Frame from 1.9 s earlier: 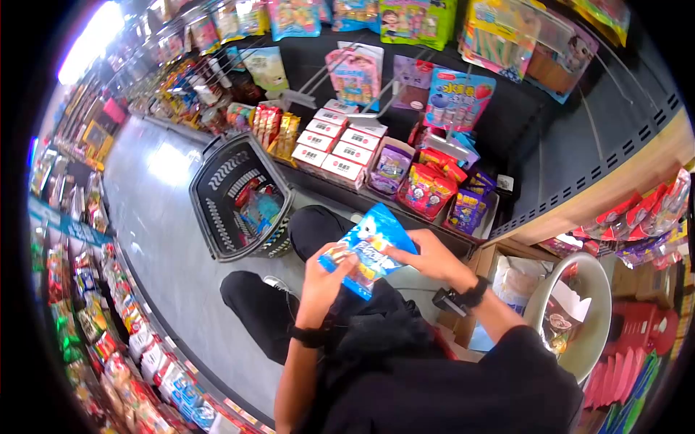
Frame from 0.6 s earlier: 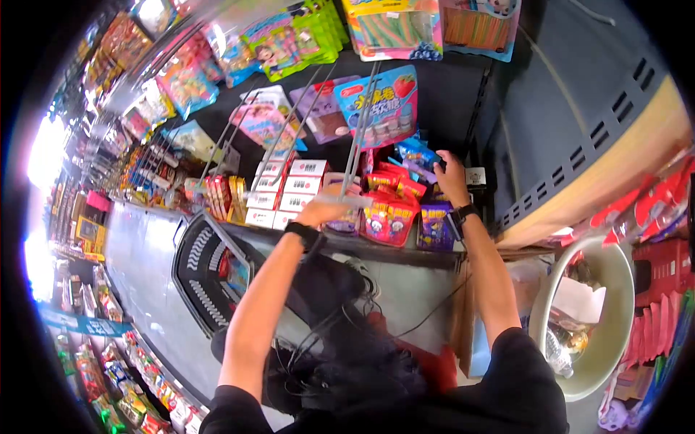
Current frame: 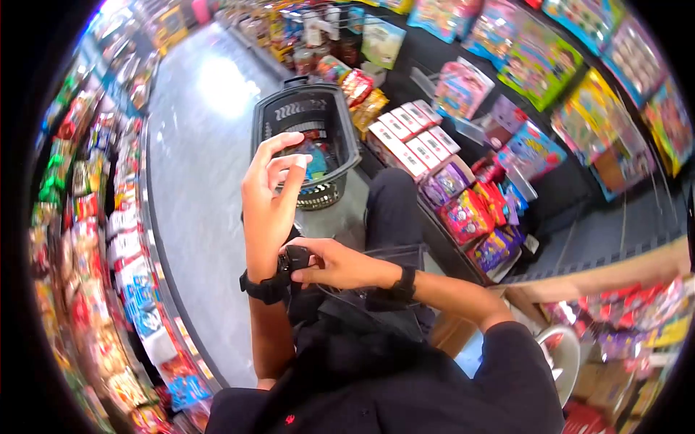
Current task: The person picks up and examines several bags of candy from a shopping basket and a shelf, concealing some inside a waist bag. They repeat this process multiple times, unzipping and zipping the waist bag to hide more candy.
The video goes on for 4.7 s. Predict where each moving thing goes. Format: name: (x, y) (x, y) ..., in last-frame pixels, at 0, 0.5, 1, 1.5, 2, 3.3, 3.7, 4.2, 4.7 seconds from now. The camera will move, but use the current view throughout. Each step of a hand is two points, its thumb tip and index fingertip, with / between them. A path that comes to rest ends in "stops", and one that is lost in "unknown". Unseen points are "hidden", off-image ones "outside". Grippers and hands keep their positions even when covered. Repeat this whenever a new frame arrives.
small blue candy packet: hidden (271, 135) (303, 179) (301, 174) (316, 124) (484, 231) (497, 253) (497, 259) hidden
left hand: (301, 159)/(300, 136) (266, 117)/(269, 113) (294, 185)/(293, 186) (301, 168)/(296, 170) (308, 139)/(308, 131) (473, 228)/(474, 216) (477, 263)/(485, 245) (501, 251)/(505, 249) (319, 166)/(322, 157)
right hand: (293, 280)/(283, 252) (267, 194)/(271, 189) (304, 183)/(310, 181) (304, 174)/(301, 171) (325, 122)/(325, 108) (481, 237)/(483, 238) (493, 258)/(499, 257) (496, 261)/(500, 260) (386, 134)/(383, 130)

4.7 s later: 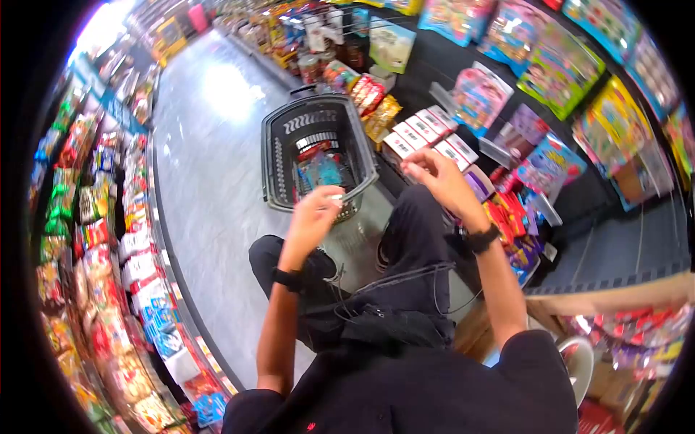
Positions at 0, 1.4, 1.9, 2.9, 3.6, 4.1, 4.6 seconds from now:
pinkish-red strawberry candy bag: hidden (304, 155) (398, 235) (360, 302) (377, 279) (361, 274) (481, 256)
left hand: (339, 204)/(341, 192) (295, 153)/(285, 150) (391, 265)/(394, 267) (349, 311)/(348, 308) (360, 293)/(358, 292) (314, 277)/(324, 253) (457, 252)/(454, 216)
right hand: (410, 168)/(406, 162) (314, 151)/(319, 147) (416, 244)/(412, 230) (363, 297)/(361, 289) (385, 269)/(386, 261) (398, 285)/(394, 278) (488, 265)/(481, 262)

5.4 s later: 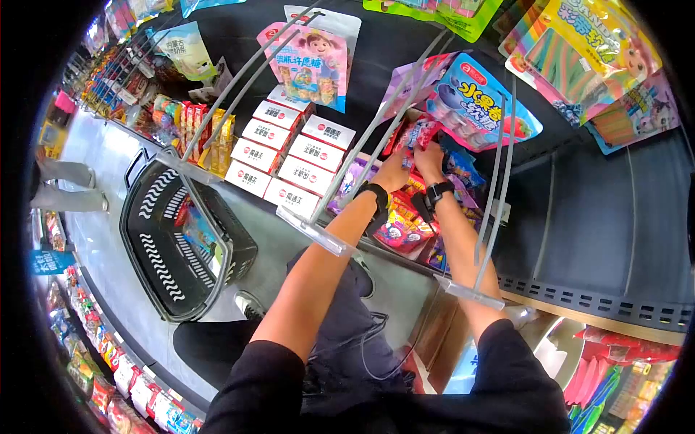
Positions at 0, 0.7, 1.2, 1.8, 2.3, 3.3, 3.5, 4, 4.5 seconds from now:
turquoise candy bag: (200, 230) (200, 230) (200, 230) (200, 230) (200, 230) (200, 233) (198, 230) (170, 257) (162, 399)
left hand: (407, 169)/(403, 145) (253, 360)/(249, 343) outside/(183, 432) (196, 399)/(193, 390) (143, 296)/(145, 289) (220, 254)/(211, 246) (218, 249)/(207, 239) (188, 266)/(184, 262) (174, 402)/(169, 388)
right hand: (413, 142)/(421, 143) (281, 421)/(264, 393) outside outside/(233, 424) (144, 282)/(149, 273) (219, 238)/(228, 240) (215, 240)/(225, 236) (178, 239)/(191, 254) (178, 382)/(168, 362)

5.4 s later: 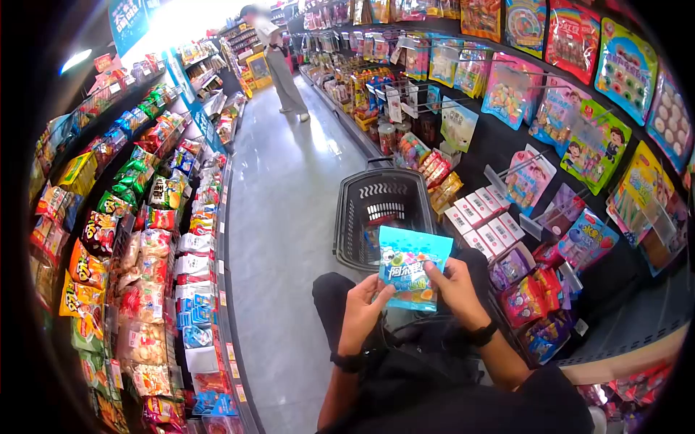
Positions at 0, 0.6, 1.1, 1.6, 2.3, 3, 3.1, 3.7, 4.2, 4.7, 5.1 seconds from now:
turquoise candy bag: (413, 268) (462, 277) (446, 262) (371, 274) (487, 298) (565, 299) (576, 286) (567, 283) stops
left hand: (392, 286)/(393, 275) (438, 285)/(435, 283) (426, 279)/(425, 271) (372, 306)/(351, 288) (464, 302)/(464, 293) (555, 304)/(558, 287) (565, 293)/(568, 274) (553, 290)/(554, 283) (413, 276)/(415, 269) (351, 180)/(358, 182) (382, 221)/(383, 225)
right hand: (425, 265)/(420, 269) (458, 295)/(462, 284) (454, 284)/(454, 274) (393, 285)/(401, 285) (482, 325)/(486, 310) (567, 305)/(569, 302) (579, 292)/(581, 288) (575, 295)/(581, 294) (387, 340)/(385, 326) (369, 188)/(371, 187) (385, 220)/(384, 214)

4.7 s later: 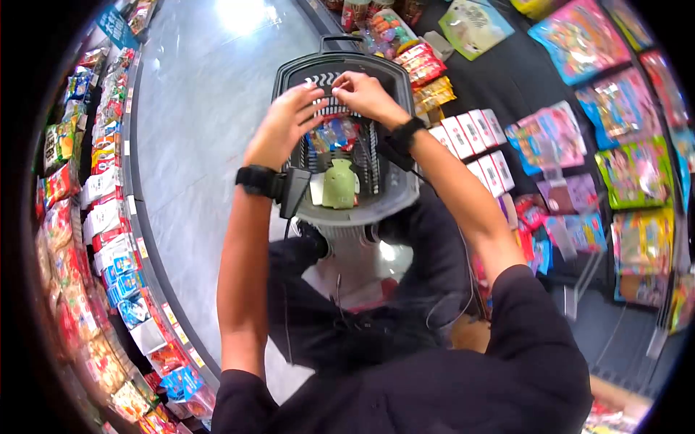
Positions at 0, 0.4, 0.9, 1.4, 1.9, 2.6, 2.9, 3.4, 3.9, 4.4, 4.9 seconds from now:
long pink cartoon candy packet: (345, 138) (330, 114) (350, 119) (460, 358) (526, 320) (501, 267) stops
left hand: (304, 86)/(316, 87) (333, 123)/(333, 127) (337, 128)/(337, 126) (440, 355)/(450, 344) (496, 312)/(509, 293) (478, 282)/(481, 267) (514, 291)/(514, 281) (417, 274)/(424, 258) (330, 125)/(330, 121) (320, 144)/(315, 142) (330, 147)/(319, 147)
right hand: (333, 94)/(335, 91) (337, 121)/(336, 112) (371, 138)/(368, 121) (485, 339)/(495, 330) (523, 329)/(527, 326) (507, 280)/(512, 275) (513, 302)/(524, 296) (372, 367)/(362, 334) (338, 111)/(342, 104) (340, 127)/(348, 116) (338, 141)/(343, 133)

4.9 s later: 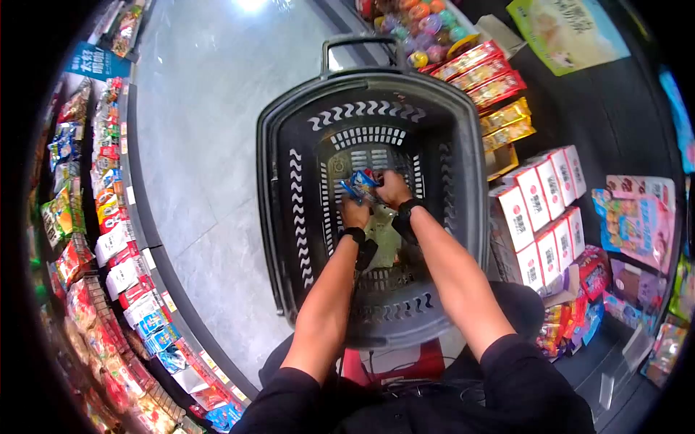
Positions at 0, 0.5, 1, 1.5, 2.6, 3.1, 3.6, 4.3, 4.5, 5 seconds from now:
red cola candy bag: (374, 180) outside hidden hidden outside outside outside (604, 295) (602, 291) (612, 382)
blue candy bag: (359, 187) outside outside outside outside outside outside (523, 424) (534, 419) (523, 429)
left hand: (362, 196)/(347, 193) outside outside outside outside outside outside outside/(501, 421) (519, 428)/(516, 415) outside/(510, 422)
right hand: (372, 189)/(377, 174) outside/(531, 419) outside outside outside outside (547, 429)/(552, 417) (596, 283)/(600, 288) (589, 280)/(594, 286) outside/(522, 423)

